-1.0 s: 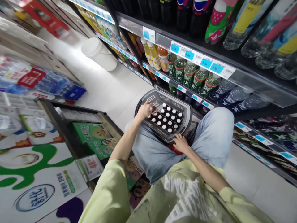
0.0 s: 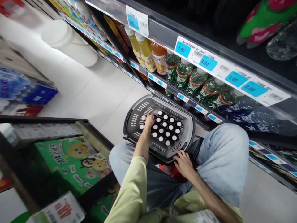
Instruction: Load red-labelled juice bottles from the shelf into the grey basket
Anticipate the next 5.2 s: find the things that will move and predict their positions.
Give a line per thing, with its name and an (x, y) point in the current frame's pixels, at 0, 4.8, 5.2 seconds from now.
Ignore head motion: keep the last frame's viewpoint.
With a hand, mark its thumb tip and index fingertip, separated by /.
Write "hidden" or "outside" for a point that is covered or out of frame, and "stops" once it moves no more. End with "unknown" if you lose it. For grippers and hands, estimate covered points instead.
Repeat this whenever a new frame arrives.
red-labelled juice bottle: hidden outside (187, 153)
right hand: (176, 162)/(173, 159) (238, 196)/(251, 184) (184, 160)/(185, 148)

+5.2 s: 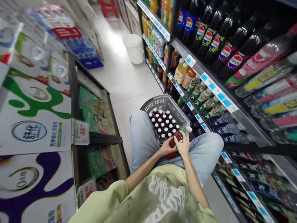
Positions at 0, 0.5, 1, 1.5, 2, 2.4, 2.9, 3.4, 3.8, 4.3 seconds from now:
red-labelled juice bottle: (179, 137) (181, 144) (180, 146) (180, 145) (180, 144) (181, 142) stops
left hand: (178, 150)/(176, 139) (180, 143)/(180, 146) (179, 141)/(178, 148) (178, 141)/(177, 148) (177, 141)/(176, 149) (181, 152)/(178, 143) (179, 146)/(179, 140) (175, 137)/(183, 145) (180, 141)/(179, 139) (180, 149)/(177, 140)
right hand: (177, 136)/(180, 131) (188, 130)/(184, 133) (187, 130)/(184, 135) (185, 130)/(184, 135) (184, 131)/(184, 135) (185, 131)/(185, 135) (183, 131)/(182, 133) (184, 130)/(180, 133) (181, 133)/(182, 134) (181, 132)/(182, 134)

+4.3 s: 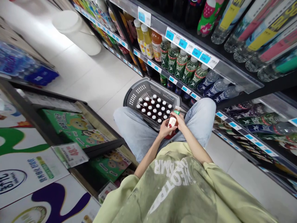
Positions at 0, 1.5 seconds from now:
red-labelled juice bottle: (173, 121) (164, 124)
left hand: (176, 127)/(171, 120) (166, 125)/(165, 122)
right hand: (170, 112)/(172, 113) (160, 127)/(160, 124)

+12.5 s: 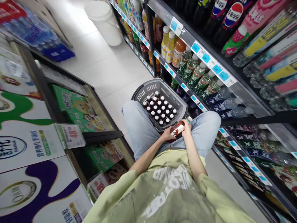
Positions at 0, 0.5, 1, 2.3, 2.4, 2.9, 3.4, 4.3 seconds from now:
red-labelled juice bottle: (180, 128) (179, 128) (180, 128) (180, 128) (180, 128) (180, 127) (177, 122) (177, 121)
left hand: (175, 139)/(174, 129) (176, 139)/(175, 129) (176, 139)/(174, 129) (176, 139)/(174, 129) (176, 139)/(174, 129) (176, 138)/(175, 128) (180, 134)/(180, 131) (180, 132)/(178, 130)

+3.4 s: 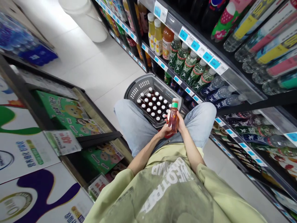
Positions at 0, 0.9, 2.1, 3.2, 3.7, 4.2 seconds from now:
left hand: (177, 128)/(177, 125) (176, 126)/(175, 124) (175, 126)/(172, 121) (172, 129)/(170, 119) (171, 129)/(171, 121) (174, 132)/(173, 125)

